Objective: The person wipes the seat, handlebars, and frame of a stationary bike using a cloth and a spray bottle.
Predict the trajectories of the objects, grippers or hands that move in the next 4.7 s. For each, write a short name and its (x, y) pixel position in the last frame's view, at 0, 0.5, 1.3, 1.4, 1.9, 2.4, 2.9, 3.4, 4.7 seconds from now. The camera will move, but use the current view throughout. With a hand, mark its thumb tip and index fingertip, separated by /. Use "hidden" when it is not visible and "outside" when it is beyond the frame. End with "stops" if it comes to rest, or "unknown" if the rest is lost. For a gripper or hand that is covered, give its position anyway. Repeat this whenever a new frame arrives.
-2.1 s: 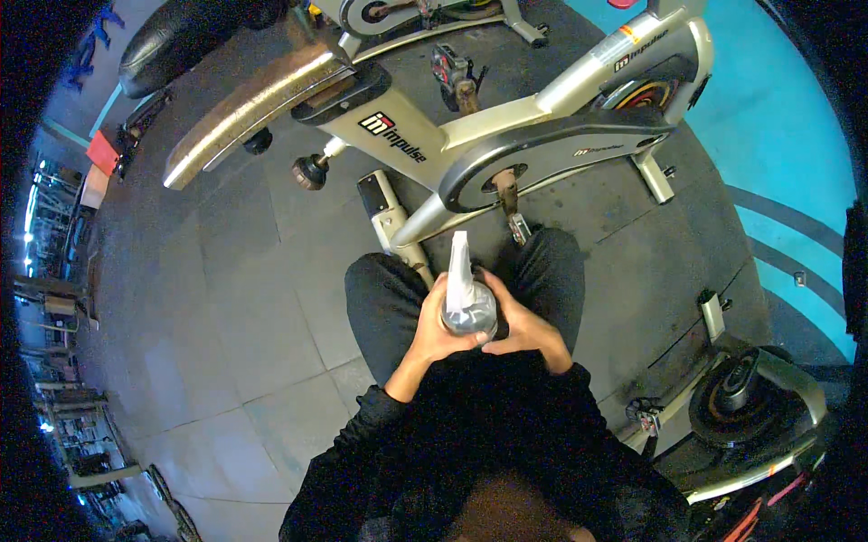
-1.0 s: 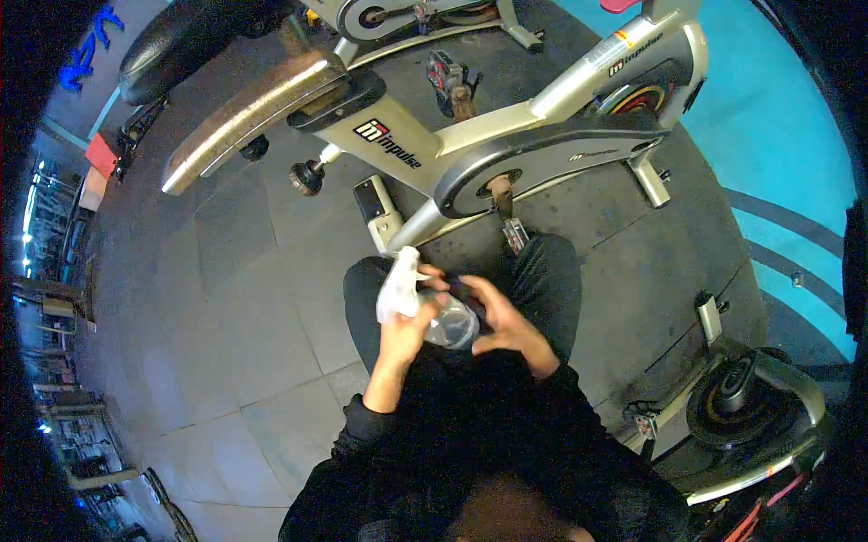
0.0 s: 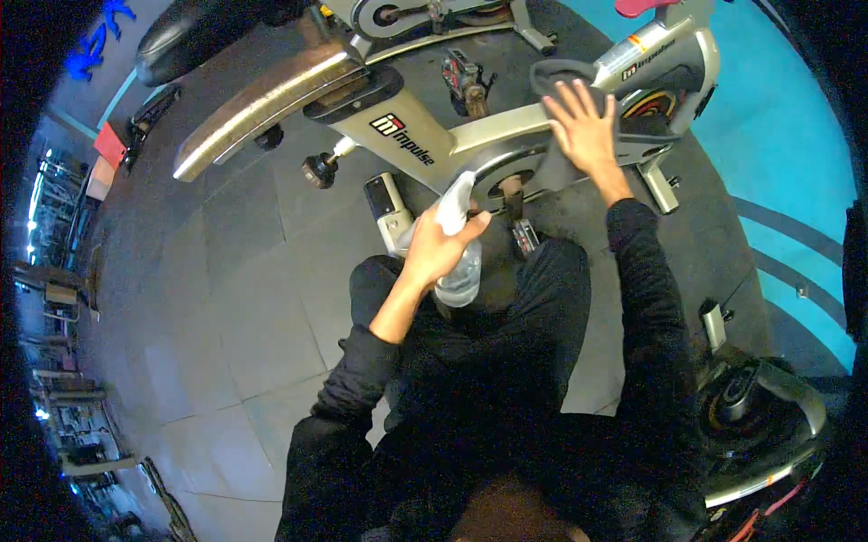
clear spray bottle with white trigger: (457, 251) (445, 247) (437, 248) (440, 249) (448, 287) (457, 292) (456, 296) (457, 297) (459, 285)
dark gray cloth: (566, 115) (604, 91) (585, 95) (585, 93) (532, 123) (537, 127) (558, 148) (578, 108) (685, 60)
left hand: (486, 224)/(468, 184) (473, 225)/(461, 187) (464, 232)/(456, 219) (464, 231)/(456, 217) (464, 276)/(459, 258) (473, 291)/(469, 273) (470, 295)/(462, 272) (469, 294)/(466, 276) (469, 284)/(470, 267)
right hand: (555, 121)/(549, 97) (585, 86)/(583, 64) (562, 94)/(567, 70) (562, 93)/(567, 71) (499, 140)/(501, 118) (512, 143)/(521, 120) (544, 145)/(556, 134) (586, 92)/(593, 73) (666, 57)/(677, 61)

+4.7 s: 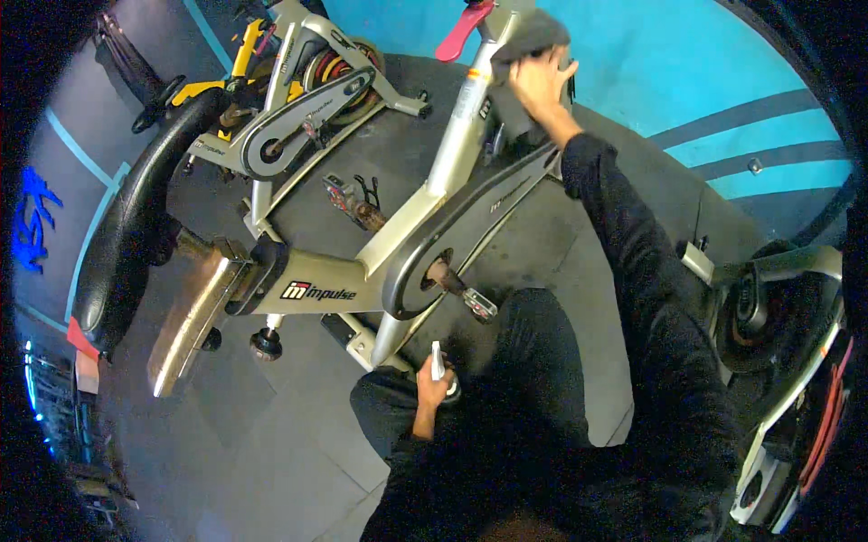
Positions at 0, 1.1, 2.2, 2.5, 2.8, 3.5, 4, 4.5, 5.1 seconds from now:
dark gray cloth: (530, 57) (521, 38) (465, 33) (439, 65) (447, 57) (453, 38) (429, 75) (434, 82) (443, 9)
left hand: (450, 370)/(444, 355) (441, 376)/(430, 363) (450, 375)/(442, 363) (447, 376)/(439, 363) stops
right hand: (512, 67)/(525, 63) (498, 44)/(504, 36) (472, 17)/(468, 28) (453, 39)/(461, 44) (462, 33)/(466, 40) (471, 19)/(471, 27) (443, 41)/(450, 46) (447, 55)/(452, 65) outside

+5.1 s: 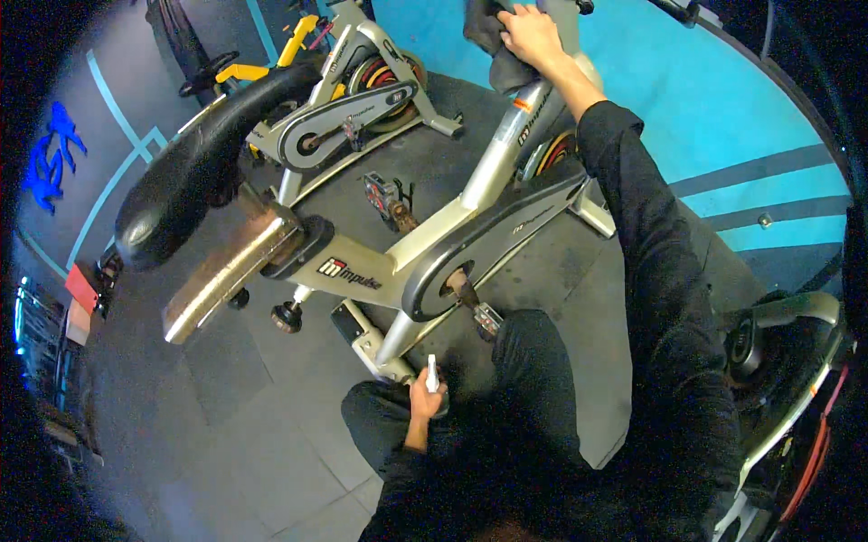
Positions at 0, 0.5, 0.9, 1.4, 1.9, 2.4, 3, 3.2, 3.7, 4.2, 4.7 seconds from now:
clear spray bottle with white trigger: (435, 389) (434, 397) (447, 428) (354, 465) (210, 415) (531, 168) (621, 96) (644, 88) (659, 46) (658, 62) (690, 64)
dark gray cloth: (502, 38) (505, 55) (509, 66) (542, 127) outside (548, 2) outside outside outside outside outside
left hand: (445, 384)/(437, 371) (442, 394)/(432, 381) (459, 424)/(447, 405) (375, 449)/(359, 425) (231, 394)/(216, 346) (547, 156)/(506, 149) (620, 85)/(576, 90) (642, 79)/(597, 81) (673, 49)/(635, 40) (659, 56)/(621, 51) (689, 62)/(644, 48)
right hand: (501, 29)/(507, 19) (503, 27)/(502, 25) (524, 65)/(532, 47) (558, 155)/(558, 155) outside (558, 9)/(553, 2) outside outside outside outside outside

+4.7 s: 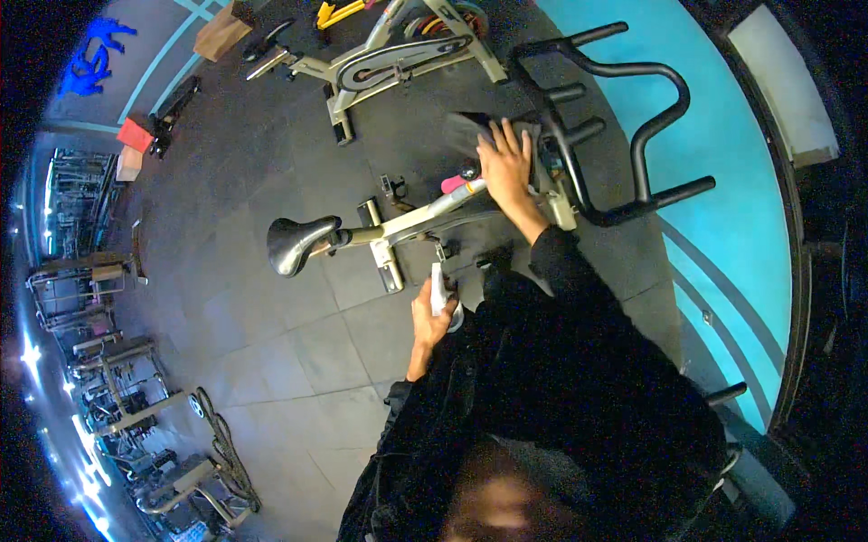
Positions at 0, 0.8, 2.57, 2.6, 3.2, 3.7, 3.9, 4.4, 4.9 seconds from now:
clear spray bottle with white trigger: (443, 302) (429, 304) (456, 286) (459, 281) (493, 223) (474, 246) (474, 254) (458, 268) (437, 284)
dark gray cloth: (484, 140) (538, 101) (545, 244) (547, 242) (598, 249) (565, 115) (560, 118) (521, 128) (532, 135)
left hand: (452, 298)/(443, 280) (438, 296)/(429, 280) (464, 283)/(458, 266) (467, 281)/(462, 264) (508, 221)/(501, 192) (488, 242)/(479, 222) (485, 247)/(476, 225) (469, 262)/(458, 241) (447, 281)/(437, 262)
right hand: (479, 150)/(482, 139) (527, 98)/(533, 96) (561, 241)/(562, 227) (569, 242)/(567, 229) (647, 260)/(627, 242) (536, 141)/(545, 127) (520, 113)/(543, 103) (498, 120)/(519, 113) (518, 155)/(536, 121)

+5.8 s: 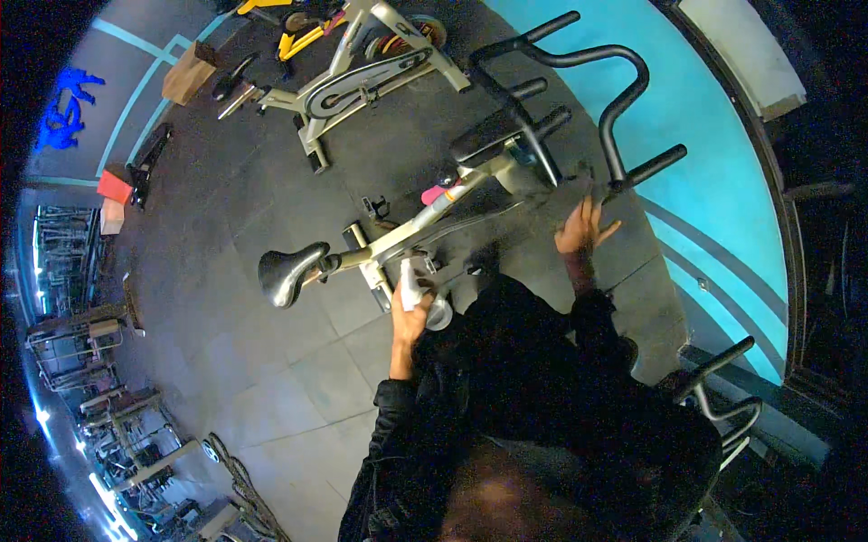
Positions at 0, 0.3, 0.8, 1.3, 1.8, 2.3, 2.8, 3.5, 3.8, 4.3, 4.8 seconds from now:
clear spray bottle with white trigger: (425, 299) (427, 290) (443, 285) (460, 280) (449, 307) (457, 307) (504, 274) (550, 252) (575, 239) stops
dark gray cloth: (570, 201) (499, 148) (606, 202) (613, 154) (605, 162) (541, 138) (556, 169) (611, 167) (648, 156) (672, 164) (651, 145)
left hand: (429, 297)/(422, 274) (435, 287)/(428, 267) (448, 281)/(443, 262) (467, 278)/(461, 257) (455, 302)/(451, 286) (464, 303)/(458, 280) (510, 272)/(501, 250) (559, 246)/(544, 227) (583, 239)/(575, 218) (586, 245)/(575, 220) (589, 237)/(566, 206)
right hand: (562, 227)/(584, 196) (503, 144)/(535, 143) (606, 225)/(612, 204) (589, 130)/(607, 125) (596, 174)/(615, 152) (514, 145)/(543, 143) (539, 197)/(555, 178) (605, 196)/(600, 181) (640, 171)/(642, 169) (652, 175)/(653, 171) (653, 141)/(663, 138)

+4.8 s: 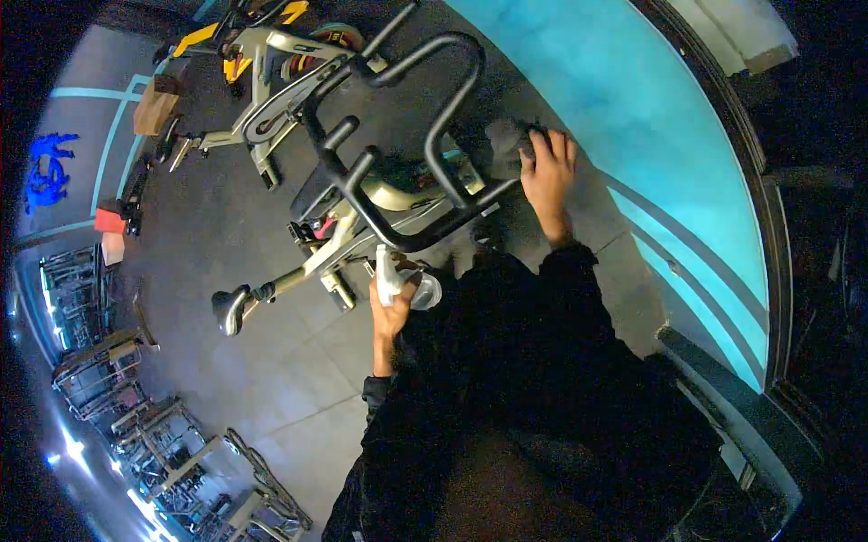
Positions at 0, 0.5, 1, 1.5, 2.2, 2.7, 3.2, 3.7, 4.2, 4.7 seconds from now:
clear spray bottle with white trigger: (407, 285) (419, 261) (388, 255) (341, 236) (309, 251) (311, 210) (310, 224) (313, 259) (294, 253) (296, 245)
dark gray cloth: (519, 146) (554, 134) (480, 60) (454, 162) (413, 61) (485, 43) (396, 111) (352, 139) (347, 145) (325, 123)
left hand: (413, 284)/(396, 249) (428, 263)/(417, 238) (399, 254)/(393, 227) (357, 236)/(352, 208) (326, 238)/(323, 224) (331, 182)/(326, 184) (326, 207)/(322, 205) (325, 247)/(321, 231) (305, 244)/(302, 238) (308, 234)/(303, 223)
right hand: (521, 142)/(540, 132) (554, 150)/(576, 149) (497, 67)/(512, 54) (438, 191)/(438, 172) (386, 80)/(394, 68) (491, 39)/(510, 27) (402, 116)/(419, 115) (322, 135)/(352, 125) (348, 177)/(353, 151) (322, 107)/(325, 82)

